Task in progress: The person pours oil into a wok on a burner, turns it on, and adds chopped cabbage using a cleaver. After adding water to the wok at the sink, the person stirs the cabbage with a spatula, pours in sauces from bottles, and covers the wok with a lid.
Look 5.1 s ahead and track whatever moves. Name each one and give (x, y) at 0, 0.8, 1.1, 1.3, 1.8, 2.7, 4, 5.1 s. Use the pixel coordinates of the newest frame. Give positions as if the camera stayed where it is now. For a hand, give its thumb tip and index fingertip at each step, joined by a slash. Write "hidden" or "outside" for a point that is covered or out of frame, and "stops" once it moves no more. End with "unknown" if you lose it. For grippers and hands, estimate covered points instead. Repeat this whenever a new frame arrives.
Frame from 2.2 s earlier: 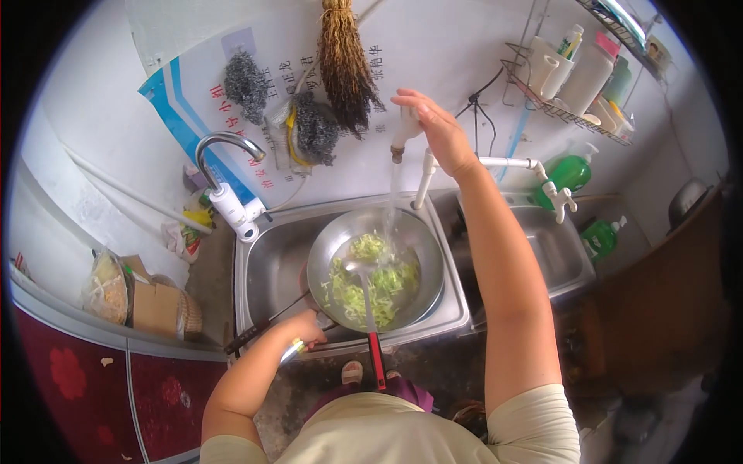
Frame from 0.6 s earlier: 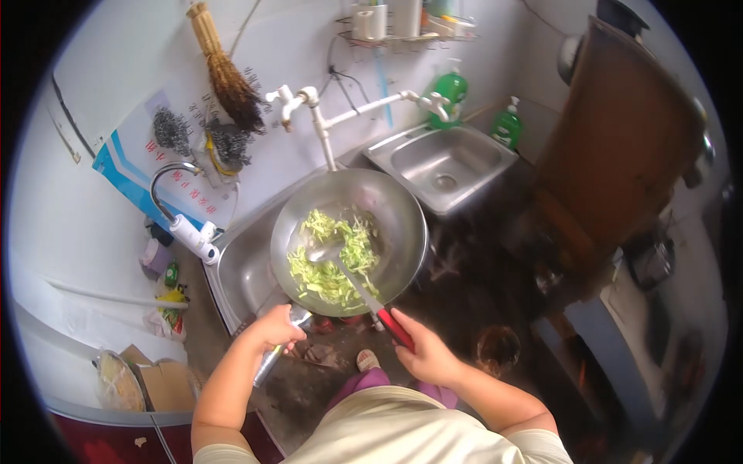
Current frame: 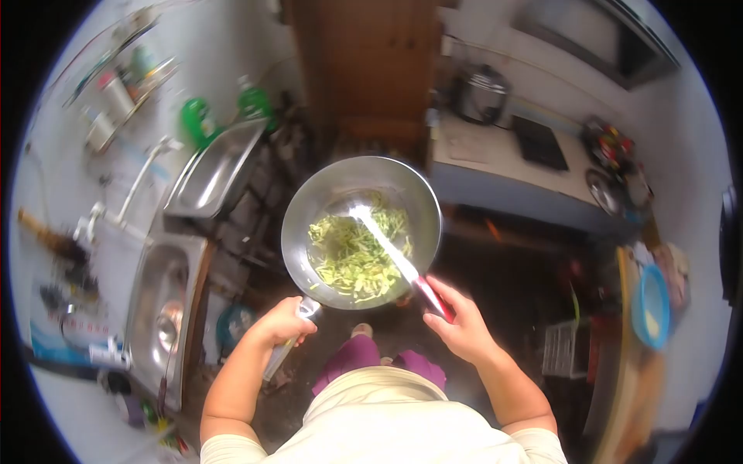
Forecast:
steel wok: (361, 232) (554, 189) (558, 170) (556, 158) (551, 131) (544, 128) (551, 119) (551, 119)
red-handled metal spatula: (398, 259) (551, 231) (560, 204) (561, 191) (557, 167) (548, 147) (546, 145) (554, 142)
left hand: (314, 328)/(312, 318) (505, 200)/(502, 197) (525, 184)/(519, 179) (530, 176)/(525, 173) (534, 148)/(531, 147) (535, 145)/(526, 138) (543, 149)/(537, 136) (540, 147)/(535, 134)
right hand: (426, 316)/(430, 278) (569, 242)/(574, 235) (584, 211)/(586, 204) (587, 196)/(589, 188) (582, 168)/(583, 161) (571, 151)/(573, 140) (565, 144)/(564, 142) (585, 137)/(579, 132)

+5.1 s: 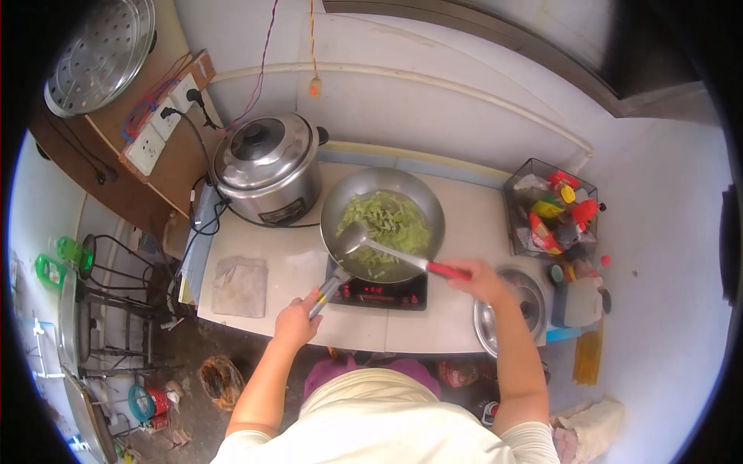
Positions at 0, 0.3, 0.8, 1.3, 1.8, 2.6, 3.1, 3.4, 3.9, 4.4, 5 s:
red-handled metal spatula: (401, 255) (417, 270) (404, 277) (419, 283) (455, 263) (396, 266) (391, 270) (405, 280) (412, 276) (409, 281) (402, 272)
right hand: (450, 285)/(442, 264) (473, 297)/(463, 275) (452, 310)/(444, 288) (474, 314)/(465, 293) (497, 289)/(491, 266) (439, 297)/(440, 279) (431, 305)/(431, 286) (439, 310)/(440, 291) (443, 310)/(447, 293) (430, 322)/(436, 311) (425, 319)/(429, 312)

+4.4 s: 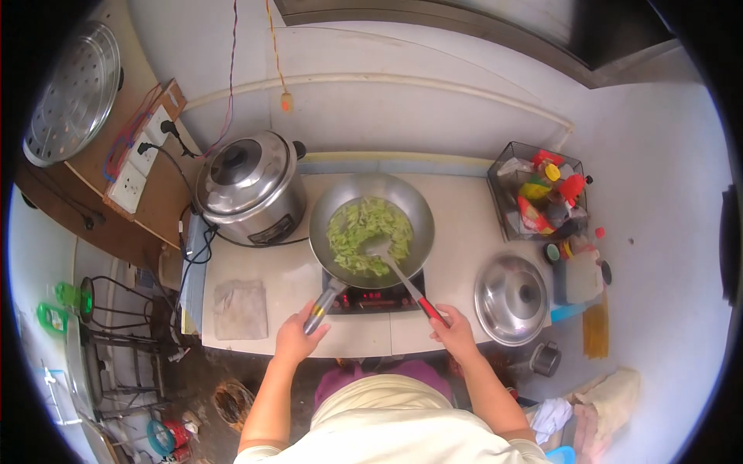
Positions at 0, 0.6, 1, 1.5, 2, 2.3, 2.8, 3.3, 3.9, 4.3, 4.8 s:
steel wok: (371, 231) (384, 194) stops
red-handled metal spatula: (405, 282) (396, 274) (397, 266) (397, 266) (397, 266) (397, 266) (397, 266) (397, 266) (400, 226) (410, 226) (419, 252)
black induction cooker: (374, 293) (374, 293) (374, 293) (377, 290) (379, 282) (379, 277) (381, 261) (381, 253) stops
left hand: (325, 328)/(310, 300) (288, 313)/(290, 305) (300, 331)/(303, 327) (335, 321)/(331, 302) (332, 306)/(328, 287) (334, 302)/(332, 283) (340, 289)/(340, 273) (341, 279)/(341, 267) (345, 290)/(346, 283) (341, 310)/(346, 301) (356, 312)/(360, 303)
right hand: (432, 320)/(435, 309) (426, 318)/(429, 310) (436, 295)/(433, 299) (424, 296)/(413, 301) (429, 288)/(413, 290) (435, 281)/(417, 284) (442, 261)/(422, 270) (442, 251)/(421, 258) (414, 247)/(413, 258) (413, 269)/(421, 271) (424, 308)/(422, 313)

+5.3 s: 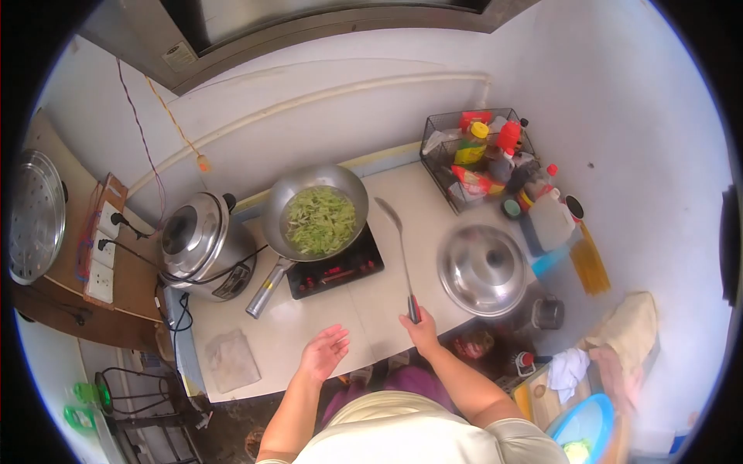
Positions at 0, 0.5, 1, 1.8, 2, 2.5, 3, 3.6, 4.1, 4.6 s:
red-handled metal spatula: (404, 258) (414, 271) (407, 273) stops
left hand: (334, 335)/(338, 326) (342, 337)/(347, 330) (334, 345)/(338, 338) (258, 368)/(245, 353) (265, 367)/(251, 352) (373, 355)/(370, 329) (414, 361)/(416, 346) (418, 350)/(424, 334) (463, 281)/(466, 262) (497, 240)/(489, 222)
right hand: (401, 316)/(408, 318) (414, 316)/(425, 317) (412, 319)/(421, 312) (386, 331)/(387, 321) (379, 341)/(381, 331) (382, 361)/(388, 339) (437, 387)/(459, 369) (440, 349)/(448, 339) (482, 267)/(485, 261) (494, 231)/(495, 227)

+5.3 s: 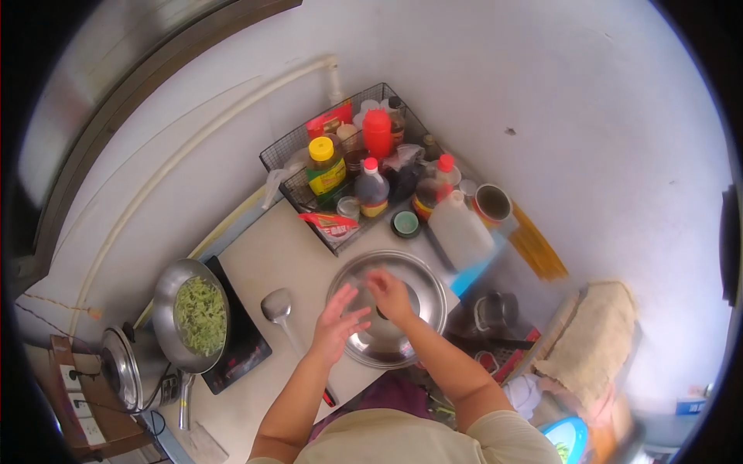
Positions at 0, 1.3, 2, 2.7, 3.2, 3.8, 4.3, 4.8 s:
soy sauce bottle with red handle: (434, 191) (433, 190) (427, 154) (248, 359) (215, 372) (238, 355) stops
red bottle cap: (446, 162) (446, 162) (420, 116) (194, 355) (163, 388) (185, 411) stops
left hand: (357, 315)/(348, 285) (414, 278)/(418, 257) (379, 267)/(383, 249) (191, 365)/(183, 349) (155, 388)/(163, 390) (181, 411)/(182, 412) stops
right hand: (370, 284)/(371, 275) (448, 185)/(453, 185) (435, 153)/(446, 147) (230, 365)/(224, 348) (192, 377)/(188, 362) (207, 351)/(210, 341) (207, 346)/(210, 339) (204, 344)/(208, 336)

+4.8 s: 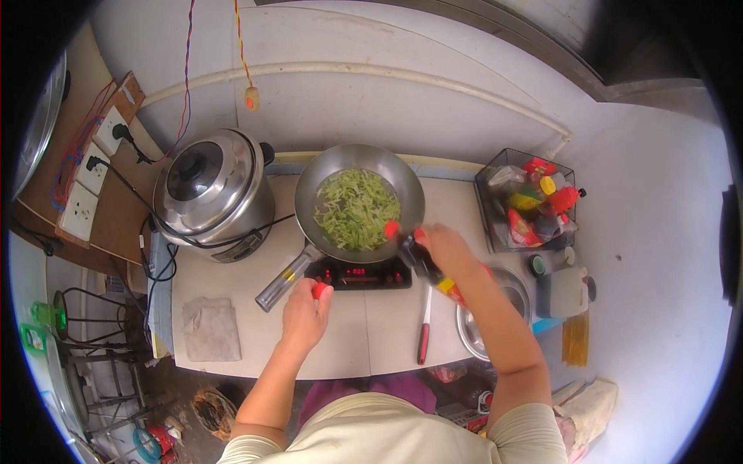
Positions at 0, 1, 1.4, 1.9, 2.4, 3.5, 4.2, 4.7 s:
soy sauce bottle with red handle: (431, 266) (450, 261) (463, 251) (454, 252) (453, 247) (529, 234) (542, 227) (542, 227)
red bottle cap: (319, 290) (371, 278) (402, 275) (384, 284) (404, 239) (522, 218) (538, 215) (538, 215)
left hand: (329, 289)/(316, 287) (382, 279)/(367, 272) (414, 274)/(397, 268) (395, 283)/(380, 280) (417, 240)/(402, 231) (517, 228)/(530, 212) (577, 234)/(594, 224) (570, 242)/(584, 228)
right hand: (418, 240)/(424, 236) (435, 238)/(437, 232) (446, 234)/(444, 233) (428, 233)/(430, 231) (451, 249)/(458, 233) (519, 235)/(526, 225) (579, 196)/(588, 185) (575, 206)/(581, 202)

